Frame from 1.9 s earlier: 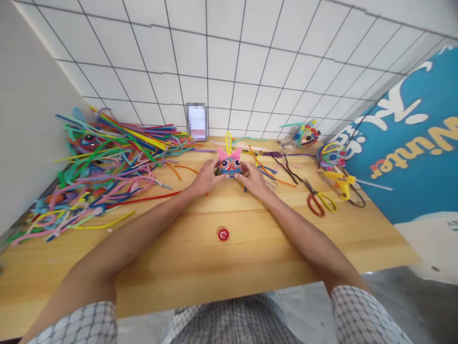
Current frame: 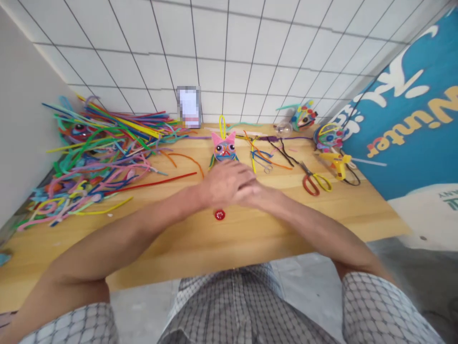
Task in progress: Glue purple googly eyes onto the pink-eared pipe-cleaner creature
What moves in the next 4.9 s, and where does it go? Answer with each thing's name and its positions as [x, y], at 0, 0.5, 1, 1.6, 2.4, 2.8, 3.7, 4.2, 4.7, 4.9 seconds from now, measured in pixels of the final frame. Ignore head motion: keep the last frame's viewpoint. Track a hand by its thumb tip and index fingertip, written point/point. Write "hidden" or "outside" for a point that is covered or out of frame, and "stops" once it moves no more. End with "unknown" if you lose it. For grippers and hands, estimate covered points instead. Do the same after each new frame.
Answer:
red pipe cleaner: [156, 183] [156, 183] [156, 183] [170, 179] [185, 188] [183, 181] [147, 169] [124, 174] stops
left hand: [258, 190]/[254, 182] [189, 187]/[189, 188] [178, 183]/[176, 189] [173, 181]/[175, 183] [201, 188]/[204, 187] [187, 182]/[187, 182] [137, 161]/[138, 162] [139, 158]/[139, 164] [140, 154]/[144, 158] [144, 145]/[149, 149]

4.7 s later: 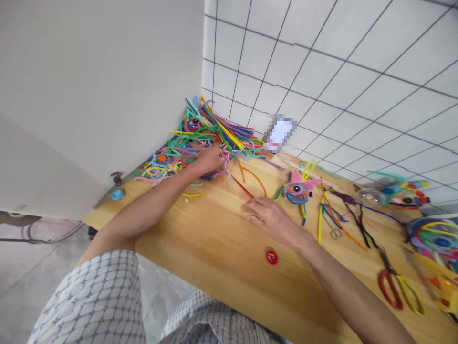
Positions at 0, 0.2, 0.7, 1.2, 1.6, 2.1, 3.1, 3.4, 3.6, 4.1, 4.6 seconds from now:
pink pipe cleaner: hidden hidden hidden hidden hidden hidden hidden hidden [228, 166] [256, 191] [288, 218]
left hand: [222, 157]/[221, 161] [229, 152]/[229, 155] [234, 162]/[238, 163] [234, 159]/[233, 162] [199, 149]/[201, 152] [232, 174]/[230, 179] [230, 183]/[232, 181] [225, 171]/[228, 168] [226, 170]/[234, 160] [225, 169]/[232, 161] [226, 156]/[231, 156]
right hand: [248, 214]/[243, 209] [248, 197]/[243, 192] [244, 165]/[248, 175] [253, 180]/[256, 186] [254, 183]/[252, 187] [247, 169]/[239, 165] [237, 151]/[235, 158] [242, 160]/[242, 166] [240, 171]/[236, 175] [290, 209]/[278, 200] [339, 245]/[324, 229]

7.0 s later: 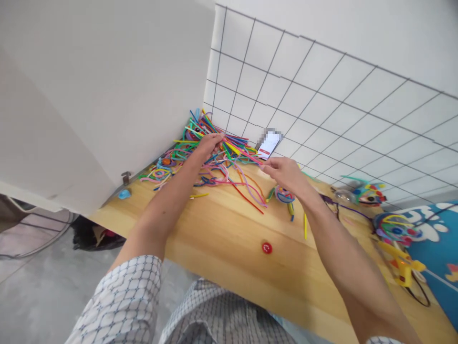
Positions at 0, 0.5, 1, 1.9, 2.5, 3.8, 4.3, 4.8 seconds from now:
pink pipe cleaner: [243, 152] [295, 219] [323, 236] [382, 308] [365, 309] [343, 303] [346, 277] [363, 298]
red and yellow scissors: [366, 266] [366, 266] [366, 266] [366, 266] [366, 266] [369, 265] [359, 261] [354, 261]
left hand: [226, 135]/[220, 141] [260, 207]/[246, 218] [291, 267]/[274, 274] [376, 329]/[350, 308] [371, 337]/[343, 313] [359, 239]/[355, 244] [395, 250]/[373, 241] [411, 257]/[383, 247]
right hand: [261, 166]/[263, 173] [331, 229]/[330, 237] [366, 252]/[367, 238] [403, 341]/[390, 320] [375, 317]/[364, 314] [374, 270]/[365, 267] [383, 277]/[380, 268] [354, 266]/[359, 267]

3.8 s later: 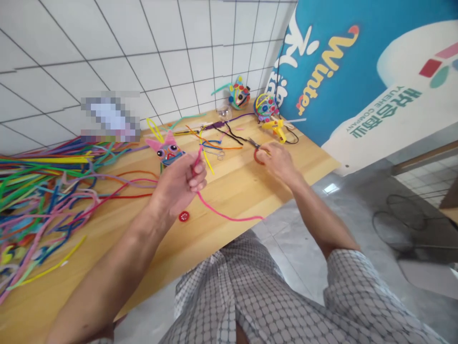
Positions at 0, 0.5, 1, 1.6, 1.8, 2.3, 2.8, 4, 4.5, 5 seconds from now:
pink pipe cleaner: [218, 213] [208, 194] [226, 196] [221, 197] [223, 202] [222, 204] [223, 204] [225, 153] [264, 150] [253, 152]
red and yellow scissors: [260, 150] [262, 150] [258, 154] [270, 151] [259, 162] [245, 168] [245, 166] [264, 154] stops
left hand: [203, 153]/[198, 162] [218, 141]/[212, 146] [228, 137]/[221, 143] [228, 148]/[221, 155] [229, 150]/[227, 155] [233, 155]/[232, 161] [230, 158]/[230, 161] [221, 145]/[219, 155] [200, 150]/[205, 164] [203, 162]/[200, 179]
right hand: [258, 153]/[257, 154] [272, 149]/[270, 144] [256, 159]/[261, 155] [264, 157]/[260, 146] [260, 172]/[244, 163] [235, 178]/[230, 170] [234, 171]/[236, 174] [224, 155]/[224, 162] [219, 157]/[212, 162] [210, 166]/[209, 170]

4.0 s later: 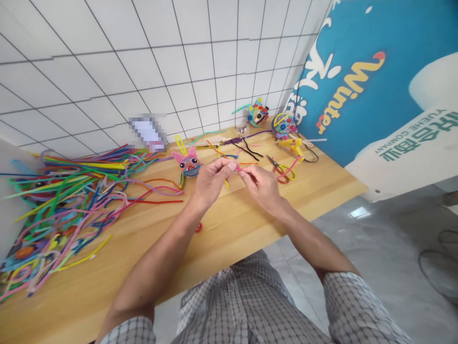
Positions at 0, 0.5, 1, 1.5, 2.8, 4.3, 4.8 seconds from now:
pink pipe cleaner: [242, 170] [281, 170] [270, 170] [265, 174] [238, 166] [227, 184] [223, 183]
left hand: [239, 163]/[236, 172] [219, 168]/[222, 180] [221, 178]/[216, 193] [216, 176]/[218, 187] [211, 180]/[212, 185] unknown
right hand: [240, 172]/[240, 178] [236, 174]/[229, 177] [227, 181]/[225, 184] [222, 175]/[220, 179] [224, 172]/[226, 171] [217, 181]/[218, 186] [220, 181]/[218, 183]

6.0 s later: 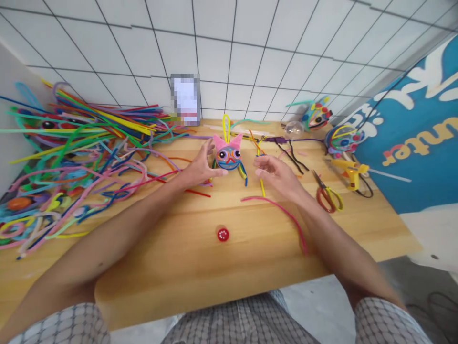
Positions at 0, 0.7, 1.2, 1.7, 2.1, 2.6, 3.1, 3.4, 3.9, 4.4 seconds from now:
yellow hot glue gun: [351, 170] [351, 170] [352, 165] [309, 134] [273, 153] [262, 157] [263, 157] [267, 156] stops
left hand: [227, 173]/[214, 139] [229, 172]/[221, 157] [232, 169]/[228, 151] [232, 170]/[233, 145] [233, 171]/[236, 147] [232, 173]/[234, 150] [234, 173]/[236, 147] stops
right hand: [253, 172]/[252, 164] [333, 180]/[336, 178] [343, 167]/[347, 171] [287, 145]/[297, 148] [265, 156]/[270, 149] [264, 159]/[263, 151] [264, 160]/[262, 151] [266, 159]/[266, 154] stops

